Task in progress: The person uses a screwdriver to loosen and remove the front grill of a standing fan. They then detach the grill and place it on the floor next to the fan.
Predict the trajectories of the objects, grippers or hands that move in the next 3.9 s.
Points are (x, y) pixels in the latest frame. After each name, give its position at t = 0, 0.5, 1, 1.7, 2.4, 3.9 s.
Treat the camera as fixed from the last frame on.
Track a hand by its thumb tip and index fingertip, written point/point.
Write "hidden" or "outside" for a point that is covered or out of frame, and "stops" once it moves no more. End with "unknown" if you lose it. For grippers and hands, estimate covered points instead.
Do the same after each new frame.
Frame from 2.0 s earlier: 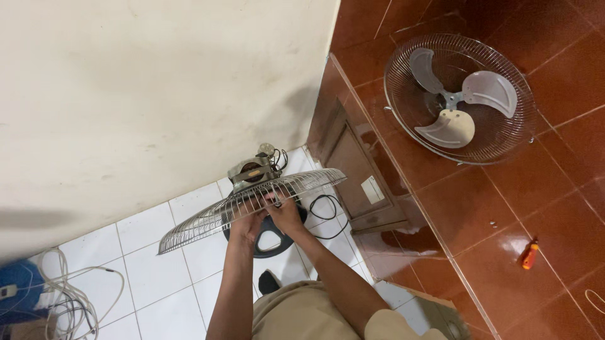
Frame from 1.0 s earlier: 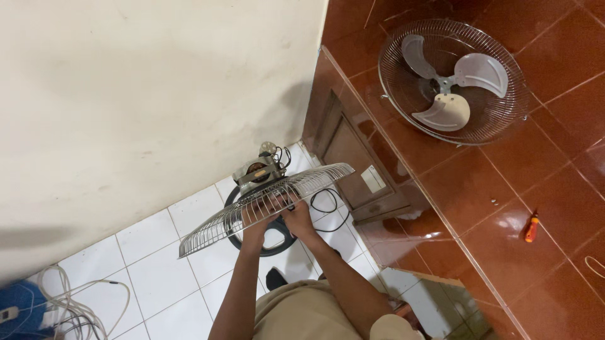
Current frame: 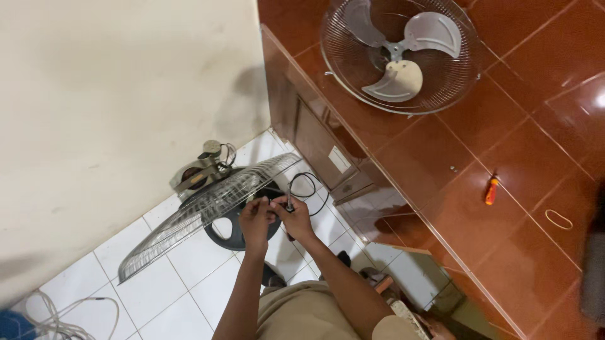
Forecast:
red and black screwdriver: (289, 208) (385, 200) (427, 204) (463, 180) (462, 178) (475, 201)
left hand: (264, 199)/(267, 200) (365, 188)/(366, 189) (414, 183)/(411, 184) (440, 163)/(442, 160) (442, 164)/(440, 161) (319, 194)/(318, 194)
right hand: (272, 204)/(273, 203) (369, 191)/(369, 190) (415, 188)/(418, 187) (455, 183)/(461, 176) (452, 176)/(465, 172) (328, 196)/(328, 193)

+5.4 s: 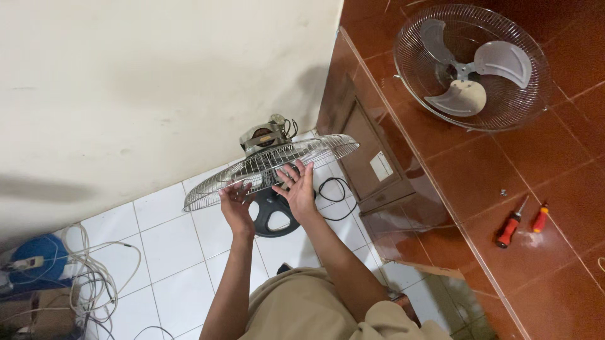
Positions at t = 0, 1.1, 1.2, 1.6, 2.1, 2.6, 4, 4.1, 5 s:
wire fan grill with open center ring: (269, 168) (266, 170) (266, 170) (268, 171) (266, 171) (267, 175) (316, 198) (326, 196) (366, 197)
left hand: (219, 192)/(233, 182) (227, 178)/(243, 177) (228, 176)/(246, 178) (223, 176)/(249, 161) (221, 175)/(244, 160) (221, 179)/(250, 167) (261, 208)/(286, 188) (270, 208)/(290, 188) (304, 212)/(316, 201)
right hand: (313, 166)/(296, 160) (312, 156)/(303, 163) (310, 155)/(298, 164) (310, 150)/(288, 157) (314, 146)/(282, 152) (313, 146)/(280, 155) (345, 177)/(325, 169) (353, 176)/(332, 169) (415, 180)/(378, 166)

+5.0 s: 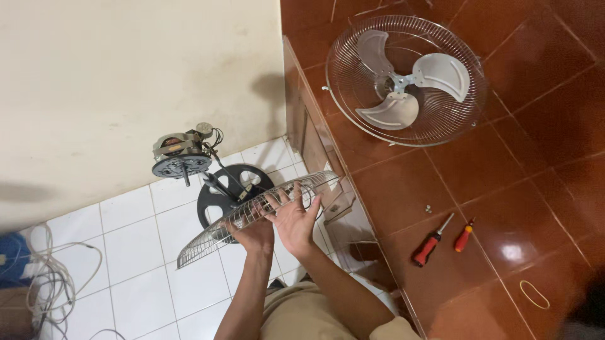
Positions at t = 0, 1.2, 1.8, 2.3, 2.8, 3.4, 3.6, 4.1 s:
wire fan grill with open center ring: (255, 213) (263, 246) (267, 234) (282, 213) (294, 178) (309, 127) (333, 102) (377, 83)
left hand: (224, 223)/(246, 212) (221, 276)/(231, 252) (241, 284)/(232, 258) (253, 285)/(249, 255) (263, 256)/(275, 252) (274, 203)/(290, 194) (286, 177)/(300, 169) (313, 132)/(301, 137)
right hand: (322, 197)/(297, 180) (283, 236)/(297, 216) (307, 243)/(300, 220) (304, 244)/(321, 215) (302, 242)/(312, 211) (329, 209)/(335, 186) (356, 184)/(366, 163) (401, 158)/(412, 144)

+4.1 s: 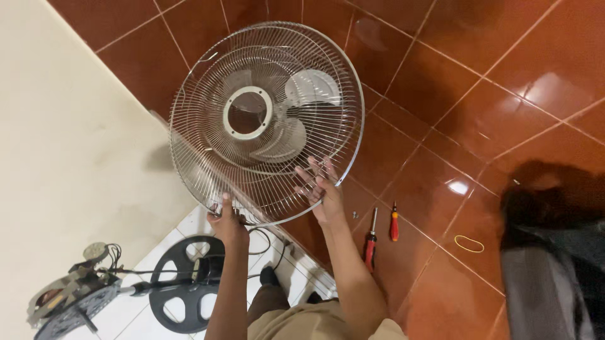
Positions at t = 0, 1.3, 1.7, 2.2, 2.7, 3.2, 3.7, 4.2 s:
wire fan grill with open center ring: (257, 118) (273, 97) (268, 96) (271, 96) (264, 97) (262, 87) (265, 78) (265, 78)
wire fan grill with three-blade propeller: (279, 111) (279, 111) (279, 111) (279, 111) (269, 104) (266, 97) (268, 89) (268, 89)
left hand: (225, 195)/(218, 204) (237, 144)/(218, 147) (232, 151)/(223, 149) (240, 155)/(221, 153) (236, 156)/(225, 159) (270, 158)/(253, 151) (261, 161)/(254, 157) (255, 207)/(258, 201)
right hand: (320, 179)/(325, 157) (323, 145)/(331, 133) (321, 142)/(318, 144) (318, 147)/(324, 154) (312, 142)/(321, 147) (301, 136)/(311, 144) (283, 149)/(295, 149) (276, 193)/(273, 190)

